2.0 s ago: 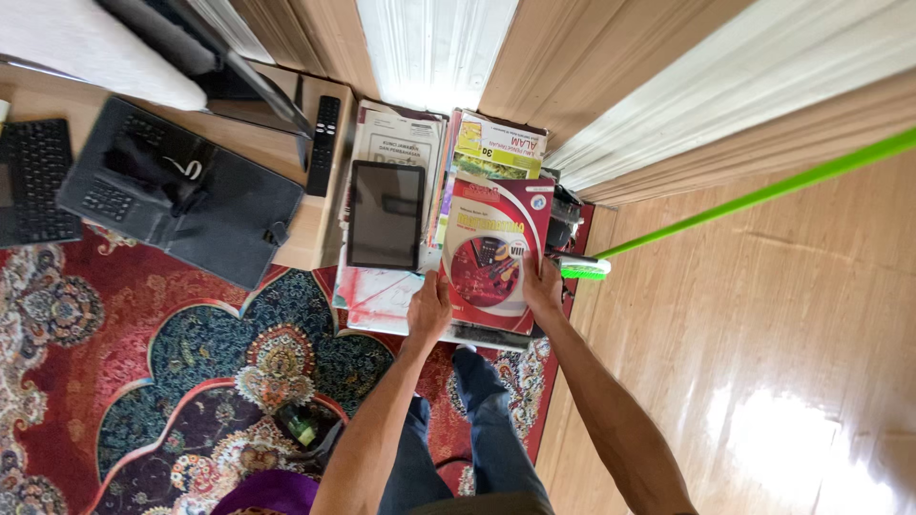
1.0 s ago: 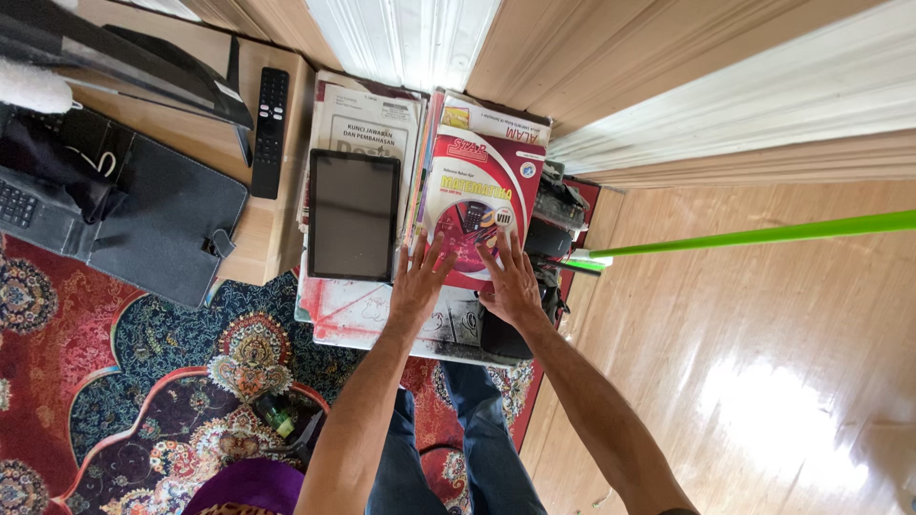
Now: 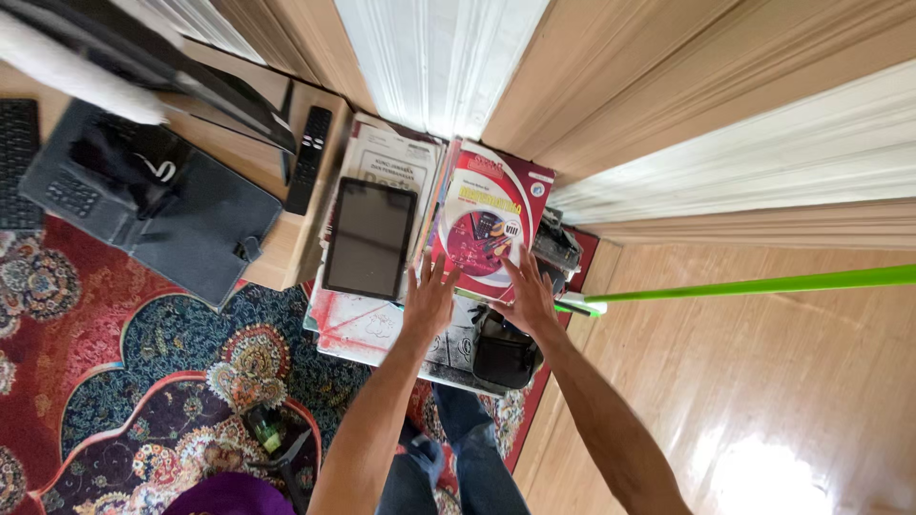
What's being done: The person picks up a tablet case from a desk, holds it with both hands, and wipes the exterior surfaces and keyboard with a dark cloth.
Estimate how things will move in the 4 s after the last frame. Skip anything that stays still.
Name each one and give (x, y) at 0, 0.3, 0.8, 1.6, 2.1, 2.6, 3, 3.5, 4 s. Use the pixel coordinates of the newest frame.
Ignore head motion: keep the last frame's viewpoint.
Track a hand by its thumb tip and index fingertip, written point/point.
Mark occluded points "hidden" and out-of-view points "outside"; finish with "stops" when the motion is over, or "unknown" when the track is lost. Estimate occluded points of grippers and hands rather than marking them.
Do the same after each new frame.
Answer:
red and white math textbook: (491, 222) (474, 201) stops
green and white broom: (737, 286) (737, 286) (737, 286) (737, 286) (737, 286) (837, 208) (819, 318) outside outside
left hand: (450, 300)/(456, 265) (436, 362)/(430, 326) (435, 423)/(417, 389) (576, 436)/(570, 412) (684, 370)/(677, 348) (696, 360)/(678, 341) (660, 423)/(637, 404) outside/(582, 510) outside
right hand: (492, 307)/(503, 257) (505, 342)/(518, 303) (485, 400)/(497, 355) (625, 391)/(640, 341) (729, 272)/(761, 229) (724, 197)/(722, 202) (691, 299)/(705, 315) (639, 513)/(674, 508) outside

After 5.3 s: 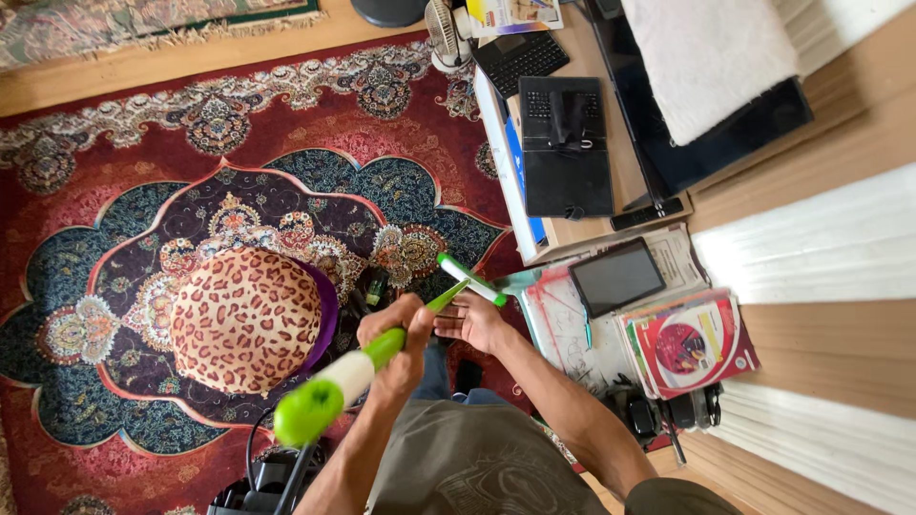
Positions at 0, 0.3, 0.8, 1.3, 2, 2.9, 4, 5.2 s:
green and white broom: (408, 329) (399, 277) (379, 165) (401, 125) (382, 147) (394, 93) (367, 132) (378, 157)
left hand: (429, 309)/(412, 340) (411, 233)/(388, 261) (374, 100)/(360, 123) (380, 58)/(371, 59) (361, 84)/(348, 92) (382, 37)/(374, 37) (356, 63)/(329, 69) (353, 89)/(339, 102)
right hand: (454, 293)/(442, 300) (424, 247)/(424, 255) (391, 148)/(395, 156) (419, 114)/(416, 121) (397, 145)/(397, 152) (401, 84)/(403, 88) (376, 139)/(377, 144) (394, 153)/(395, 159)

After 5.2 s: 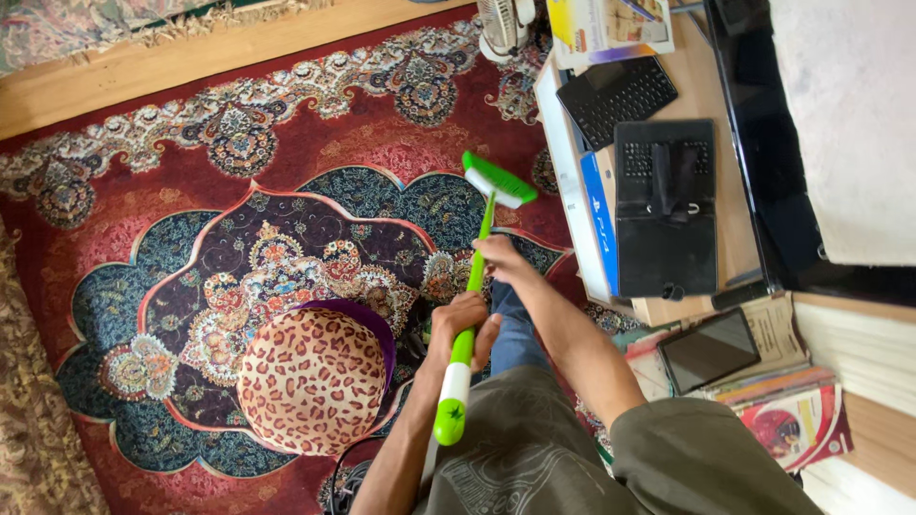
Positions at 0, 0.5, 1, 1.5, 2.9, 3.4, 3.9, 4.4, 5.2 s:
green and white broom: (474, 286) (458, 357) (492, 298) (491, 321) (511, 317) (505, 377) (512, 497) (533, 483) outside
left hand: (495, 315)/(478, 333) (484, 443)/(464, 451) (516, 370)/(505, 367) (516, 375)/(506, 389) (550, 399)/(516, 396) (550, 465)/(514, 469) outside outside outside
right hand: (474, 243)/(473, 248) (454, 304)/(455, 311) (492, 245)/(491, 248) (491, 272)/(491, 276) (507, 266)/(504, 270) (501, 315)/(500, 321) (501, 416)/(504, 421) (527, 395)/(523, 394) (498, 430)/(494, 437)

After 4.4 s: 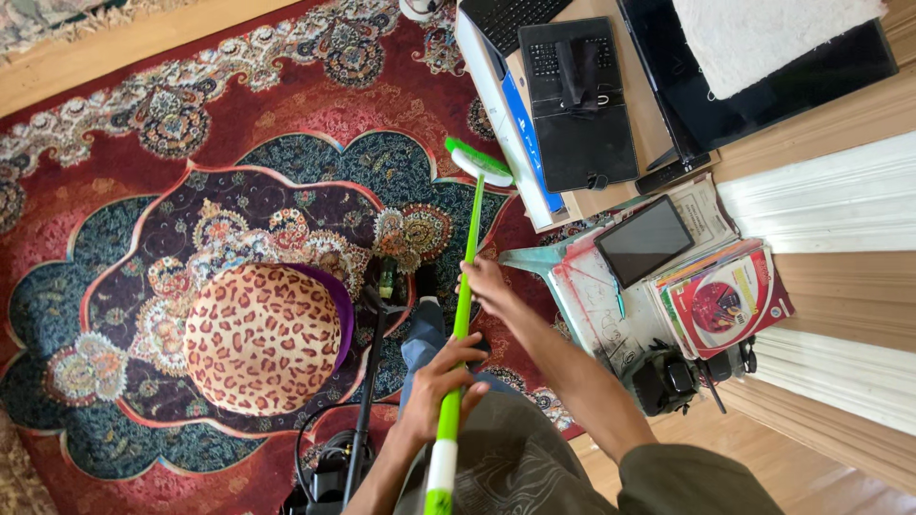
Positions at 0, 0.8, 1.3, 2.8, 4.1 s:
green and white broom: (462, 315) (440, 356) (441, 409) (441, 371) (419, 125)
left hand: (485, 387)/(471, 387) (472, 411)/(441, 421) (485, 493)/(450, 503) (480, 459)/(442, 457) (435, 124)/(412, 138)
right hand: (462, 264)/(460, 267) (441, 307)/(439, 316) (434, 359)/(436, 371) (441, 317)/(443, 327) (418, 109)/(420, 114)

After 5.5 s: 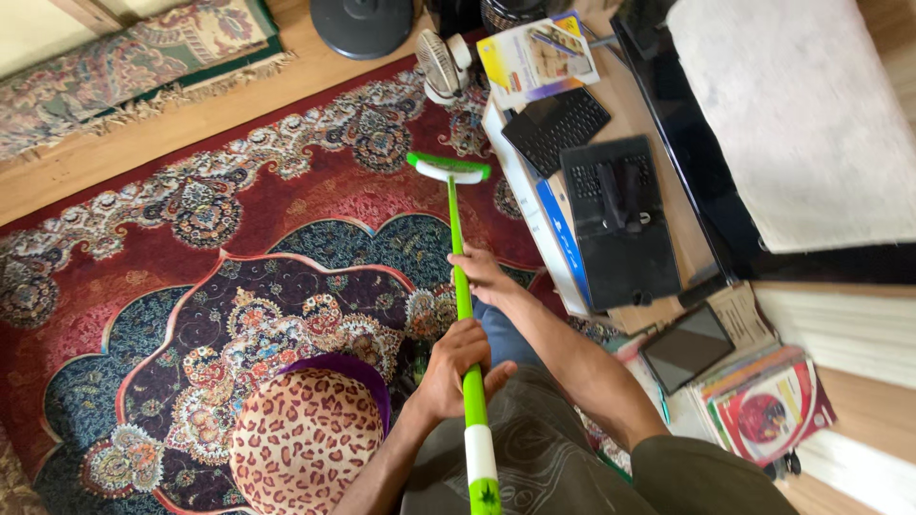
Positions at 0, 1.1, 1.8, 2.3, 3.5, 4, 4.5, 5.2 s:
green and white broom: (464, 300) (439, 229) (448, 173) (438, 227) (456, 281) (428, 332) (442, 306) (477, 338)
left hand: (513, 367)/(476, 373) (479, 244)/(443, 250) (486, 182)/(456, 194) (471, 247)/(437, 258) (481, 328)/(459, 329) (462, 398)/(424, 391) (474, 367)/(441, 364) (522, 394)/(486, 401)
right hand: (449, 256)/(451, 258) (431, 223)/(436, 228) (440, 162)/(444, 157) (432, 206)/(434, 209) (454, 251)/(453, 252) (424, 303)/(425, 308) (439, 262)/(440, 264) (466, 297)/(470, 298)

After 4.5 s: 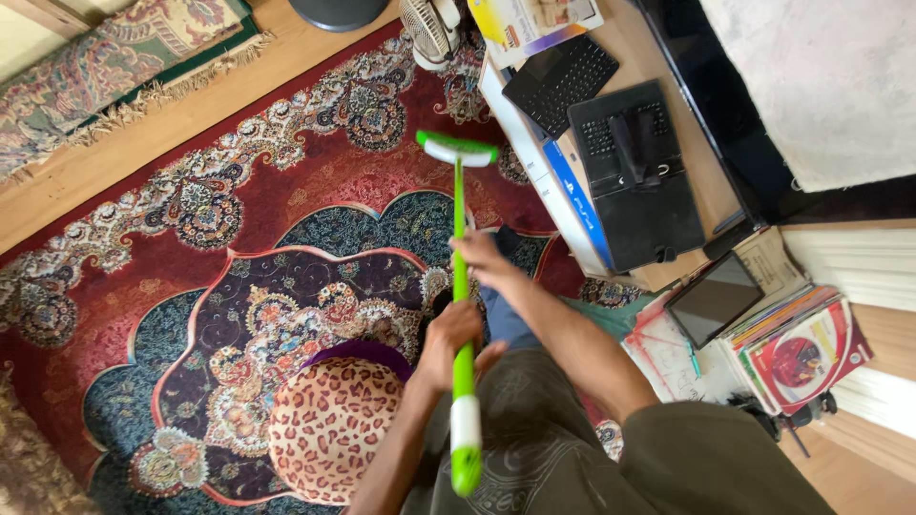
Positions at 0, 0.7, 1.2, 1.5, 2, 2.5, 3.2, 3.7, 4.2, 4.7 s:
green and white broom: (461, 286) (498, 315) (554, 409) (585, 501) (595, 500) (589, 460) (589, 502) (586, 476) outside outside
left hand: (505, 346)/(470, 347) (556, 368)/(520, 379) (640, 494)/(600, 501) outside outside outside outside outside outside outside
right hand: (450, 241)/(450, 243) (480, 274)/(484, 274) (521, 355)/(525, 356) (542, 431)/(546, 433) (552, 412)/(549, 401) (556, 388)/(554, 385) (552, 414)/(549, 404) (553, 403)/(555, 407) (552, 469)/(558, 472) outside

